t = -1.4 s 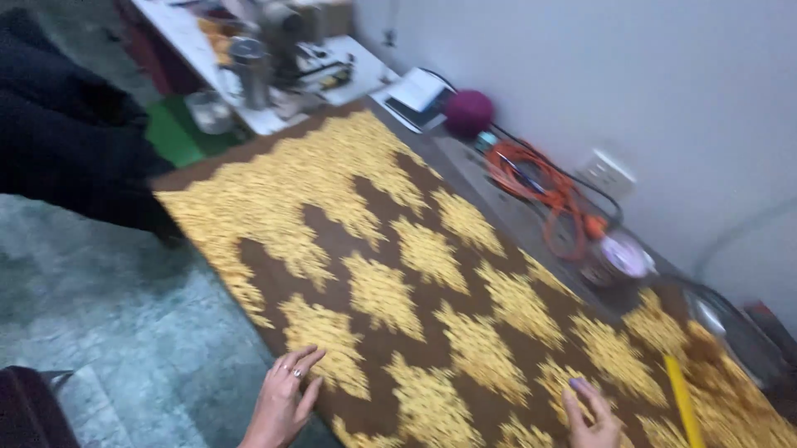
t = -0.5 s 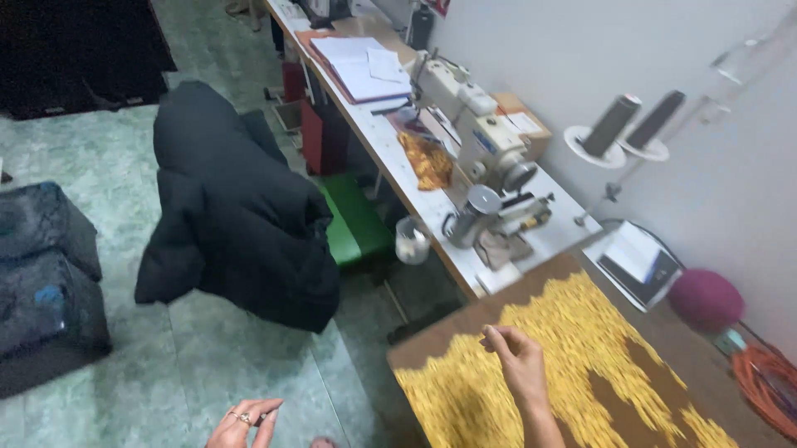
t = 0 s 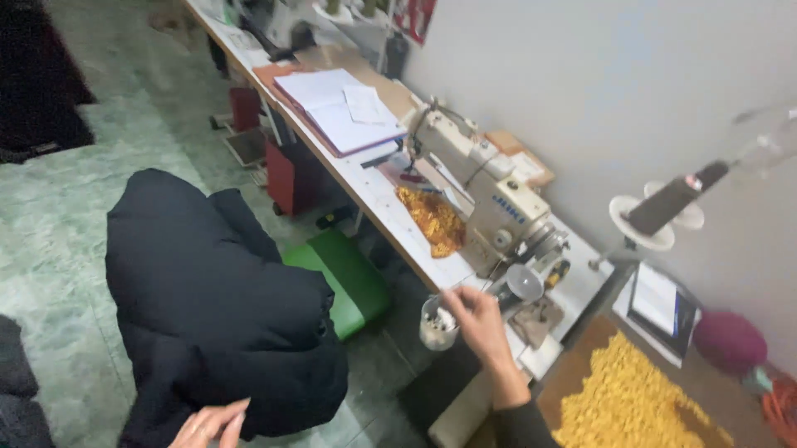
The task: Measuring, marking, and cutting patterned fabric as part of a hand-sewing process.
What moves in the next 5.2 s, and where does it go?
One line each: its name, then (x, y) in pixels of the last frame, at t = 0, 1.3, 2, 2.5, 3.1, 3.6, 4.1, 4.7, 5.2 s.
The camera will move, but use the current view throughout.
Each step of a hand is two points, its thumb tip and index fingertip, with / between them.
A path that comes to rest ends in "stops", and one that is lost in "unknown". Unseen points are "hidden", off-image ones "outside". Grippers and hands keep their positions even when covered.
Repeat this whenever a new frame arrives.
sewing needle with pale thread: hidden hidden (495, 159) (514, 116) (499, 225) outside outside hidden outside
left hand: (237, 397)/(250, 389) (445, 177)/(449, 176) (441, 176)/(445, 176) (443, 171)/(448, 167) (476, 236)/(476, 245) outside outside outside outside
right hand: (442, 291)/(441, 310) (521, 129)/(520, 132) (497, 159)/(499, 160) (518, 118)/(517, 119) (495, 233)/(500, 236) outside outside unknown

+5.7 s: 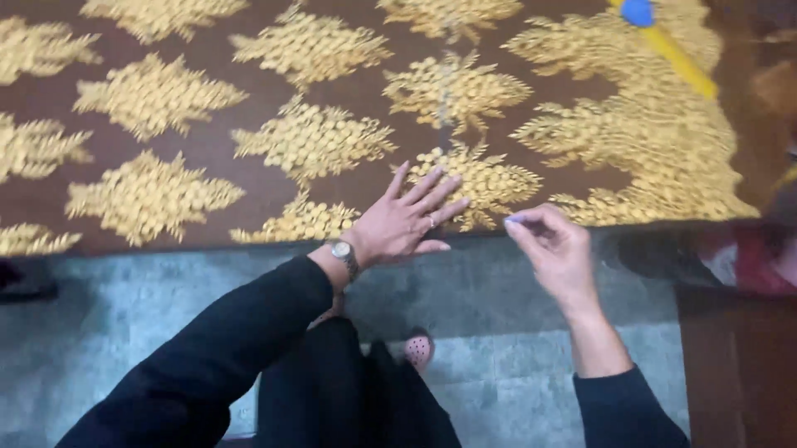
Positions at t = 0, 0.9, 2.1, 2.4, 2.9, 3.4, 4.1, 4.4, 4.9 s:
sewing needle with pale thread: (504, 220) (453, 237) (437, 242) (444, 242) (445, 241) (442, 240) (443, 241) (447, 240) (495, 225)
left hand: (449, 253)/(468, 203) (430, 226)/(424, 223) (421, 237)/(421, 221) (429, 236)/(423, 221) (430, 236)/(424, 222) (429, 235)/(423, 222) (430, 235)/(423, 221) (430, 235)/(423, 222) (479, 263)/(483, 246)
right hand: (507, 228)/(508, 219) (460, 239)/(459, 235) (449, 247)/(449, 243) (453, 247)/(454, 245) (456, 246)/(455, 244) (456, 243)/(453, 241) (457, 243)/(454, 241) (460, 242)/(458, 240) (503, 203)/(510, 200)

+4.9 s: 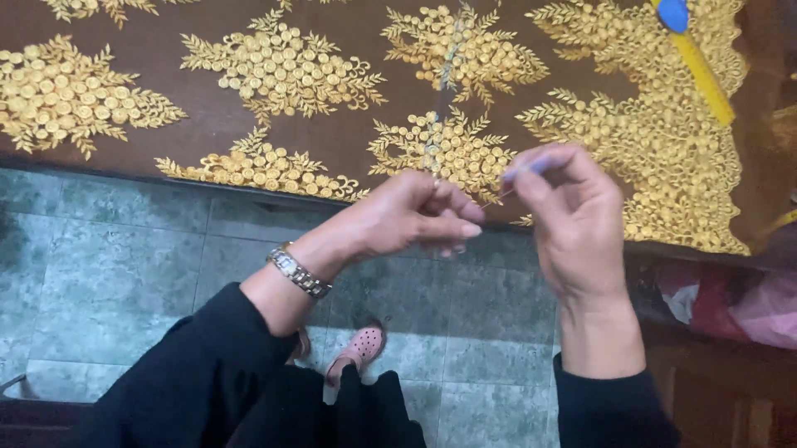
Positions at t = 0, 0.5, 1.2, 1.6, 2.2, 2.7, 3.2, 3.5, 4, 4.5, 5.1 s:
sewing needle with pale thread: (501, 199) (504, 229) (517, 252) (516, 254) (441, 228) (467, 216) (465, 217) (469, 220) (481, 205) (469, 201) (461, 214)
left hand: (473, 240)/(479, 224) (447, 243)/(460, 217) (463, 284)/(479, 239) (474, 298)/(473, 287) (442, 200)/(444, 198) (437, 237)/(431, 235) (440, 237)/(426, 235) (456, 240)/(436, 243) (440, 235)/(431, 221) (412, 191)/(418, 192) (437, 226)/(431, 231)
right hand: (517, 172)/(526, 170) (526, 185)/(531, 163) (569, 183)/(561, 148) (578, 165)/(578, 127) (454, 233)/(447, 227) (517, 147)/(511, 145) (526, 150)/(522, 148) (520, 156)/(516, 156) (561, 134)/(556, 133) (497, 169)/(494, 169) (511, 149)/(504, 147)

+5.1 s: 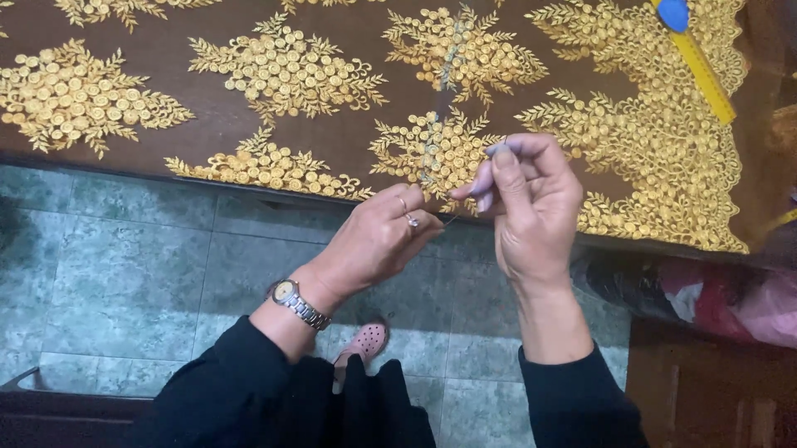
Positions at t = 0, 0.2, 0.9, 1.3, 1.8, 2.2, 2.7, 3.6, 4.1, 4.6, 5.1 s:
sewing needle with pale thread: (458, 212) (456, 211) (461, 216) (461, 214) (480, 203) (472, 216) (492, 204) (455, 209) (458, 204) (468, 208) (472, 204)
left hand: (436, 223)/(430, 229) (430, 226)/(423, 230) (440, 233)/(425, 231) (438, 232)/(421, 233) (432, 233)/(424, 183) (455, 228)/(453, 198) (450, 231)/(450, 233) (437, 215)/(424, 221) (442, 218)/(417, 223) (449, 228)/(423, 229) (439, 224)/(436, 226)
right hand: (504, 150)/(498, 148) (510, 150)/(504, 148) (521, 158)/(519, 157) (517, 161)/(514, 160) (527, 151)/(527, 148) (534, 140)/(531, 139) (581, 128)/(576, 128) (505, 154)/(503, 152) (517, 149)/(520, 146) (521, 154)/(522, 154) (539, 147)/(540, 149)

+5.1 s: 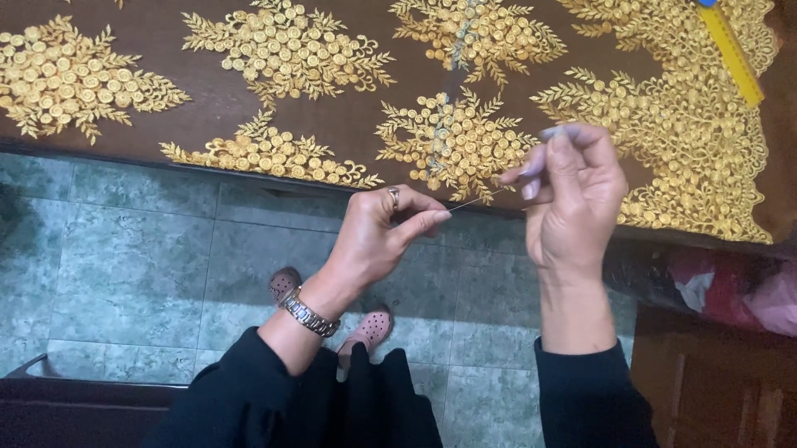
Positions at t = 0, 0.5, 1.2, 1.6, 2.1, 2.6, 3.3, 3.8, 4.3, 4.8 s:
sewing needle with pale thread: (482, 198) (473, 194) (460, 210) (466, 213) (464, 208) (463, 214) (471, 209) (496, 202) (521, 193) (526, 198)
left hand: (447, 219)/(444, 220) (421, 187)/(429, 190) (451, 218)/(433, 225) (460, 226)/(435, 228) (461, 229)/(426, 230) (444, 220)/(441, 225) (452, 226)/(438, 230) (432, 213)/(451, 221) unknown
right hand: (556, 137)/(556, 140) (518, 158)/(515, 161) (497, 159)/(498, 158) (512, 155)/(514, 151) (522, 150)/(523, 149) (508, 161)/(509, 157) (529, 159)/(529, 159) (554, 156)/(556, 156) (588, 156)/(587, 157) (599, 161)/(595, 162)

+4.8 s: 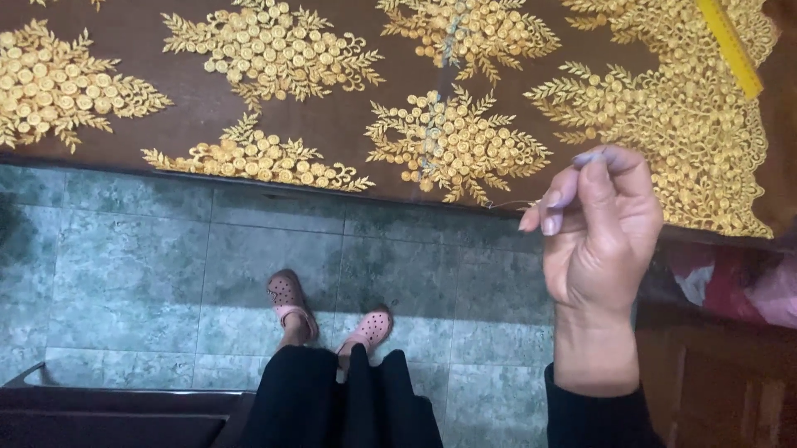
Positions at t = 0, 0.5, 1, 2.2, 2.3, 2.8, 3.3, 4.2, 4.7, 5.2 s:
sewing needle with pale thread: (518, 203) (508, 210) (501, 215) (466, 204) (468, 203) (473, 206) (475, 200) (438, 202) (432, 204) (430, 204)
left hand: outside/(525, 399) (492, 233)/(496, 212) (470, 249)/(471, 250) (440, 219)/(434, 217) (439, 219)/(432, 216) (452, 224)/(438, 216) (426, 213)/(408, 205) (424, 180)/(410, 183) (419, 201)/(421, 188) (420, 197)/(420, 187)
right hand: (591, 164)/(587, 165) (573, 156)/(572, 156) (587, 137)/(585, 137) (532, 160)/(525, 157) (541, 156)/(534, 154) (545, 157)/(542, 156) (545, 153)/(543, 152) (447, 208)/(453, 211) stops

